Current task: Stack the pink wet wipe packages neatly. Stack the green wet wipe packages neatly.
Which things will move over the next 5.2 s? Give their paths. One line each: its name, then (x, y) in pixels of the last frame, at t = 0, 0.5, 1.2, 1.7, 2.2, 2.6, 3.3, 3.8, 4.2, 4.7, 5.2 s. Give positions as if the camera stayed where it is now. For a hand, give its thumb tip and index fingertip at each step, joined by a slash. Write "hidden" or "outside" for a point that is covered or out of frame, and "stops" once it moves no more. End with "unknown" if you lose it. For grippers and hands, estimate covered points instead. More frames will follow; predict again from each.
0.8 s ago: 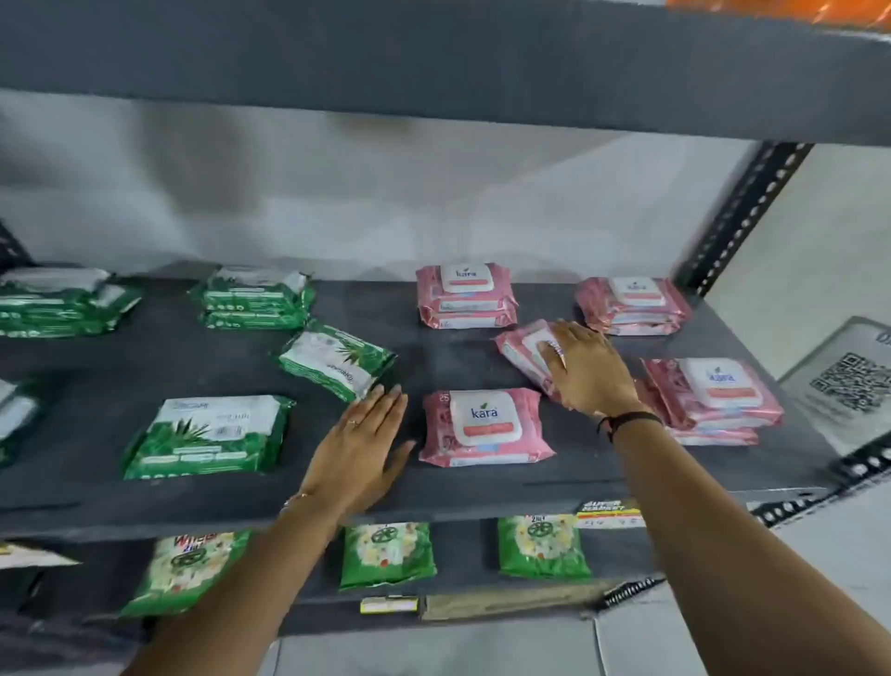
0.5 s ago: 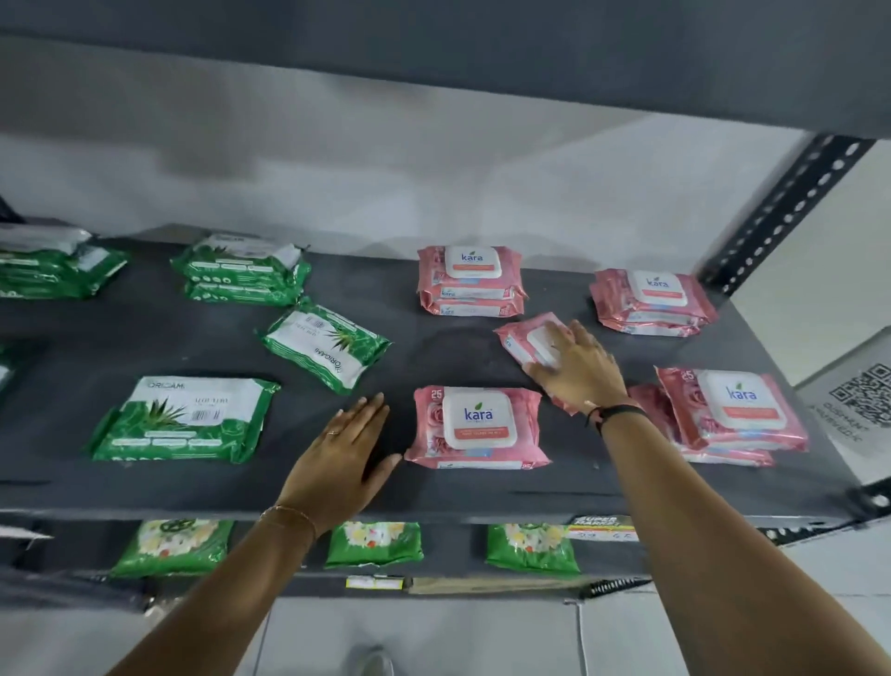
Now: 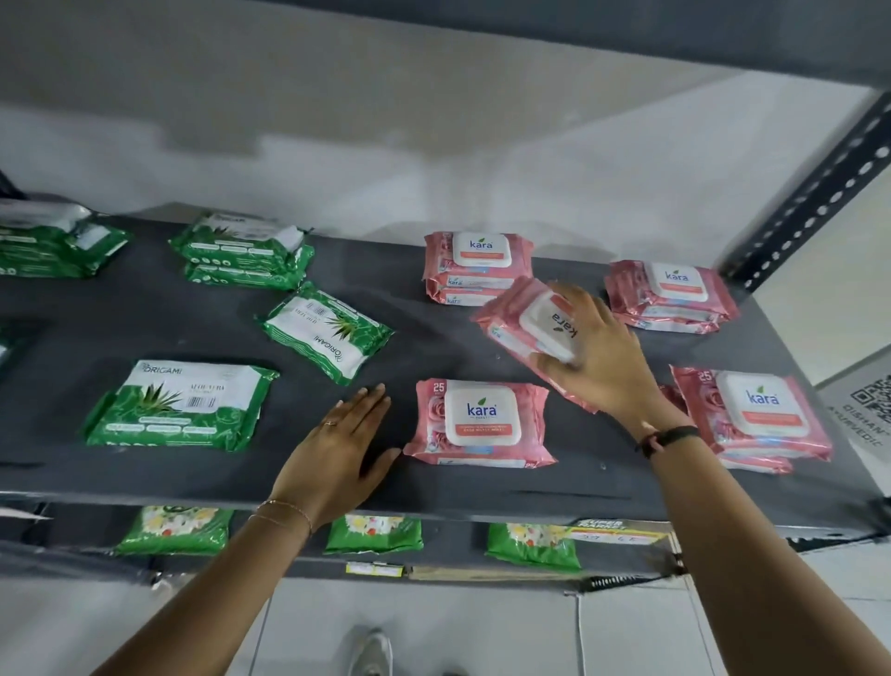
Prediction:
pink Kara wet wipe pack: (548, 339) (478, 401) (484, 418) (484, 412) (480, 404) stops
green Origami wet wipe pack: (326, 332) (326, 332) (326, 332) (326, 332) (326, 332) (326, 332) (326, 332) (313, 328) (307, 334) (165, 385) (167, 393)
left hand: (406, 438)/(384, 403) (407, 442)/(385, 403) (396, 450)/(383, 410) (396, 450)/(383, 410) (396, 449)/(383, 407) (397, 451)/(382, 407) (385, 443)/(366, 394) (114, 421)/(113, 378) (98, 441)/(107, 391) (86, 449)/(106, 384) (93, 446)/(107, 393)
right hand: (529, 356)/(547, 288) (472, 446)/(454, 366) (481, 442)/(447, 378) (514, 447)/(466, 354) (474, 442)/(471, 357) (471, 445)/(468, 356) (438, 422)/(435, 329) (301, 358)/(325, 299) (288, 365)/(308, 299) (163, 435)/(150, 353) (183, 381)/(155, 346)

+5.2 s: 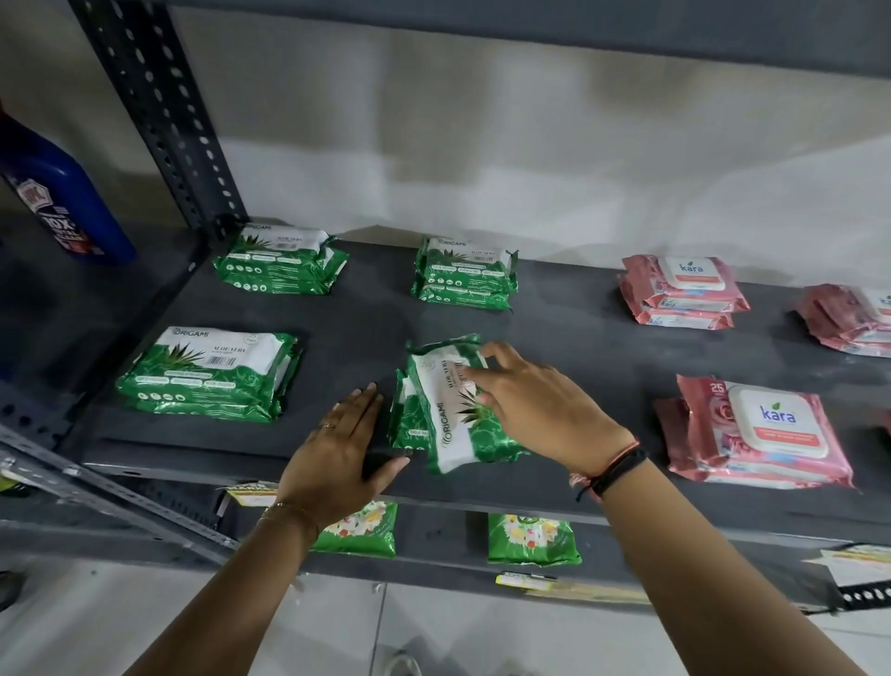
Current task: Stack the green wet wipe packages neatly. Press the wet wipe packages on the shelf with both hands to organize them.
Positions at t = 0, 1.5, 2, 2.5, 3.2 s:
left hand: (413, 449)/(378, 400) (412, 448)/(381, 399) (423, 393)/(388, 333) (503, 367)/(457, 331) (496, 366)/(467, 320)
right hand: (489, 393)/(456, 360) (459, 436)/(445, 349) (590, 381)/(604, 312) (725, 387)/(723, 351) (731, 397)/(737, 348)

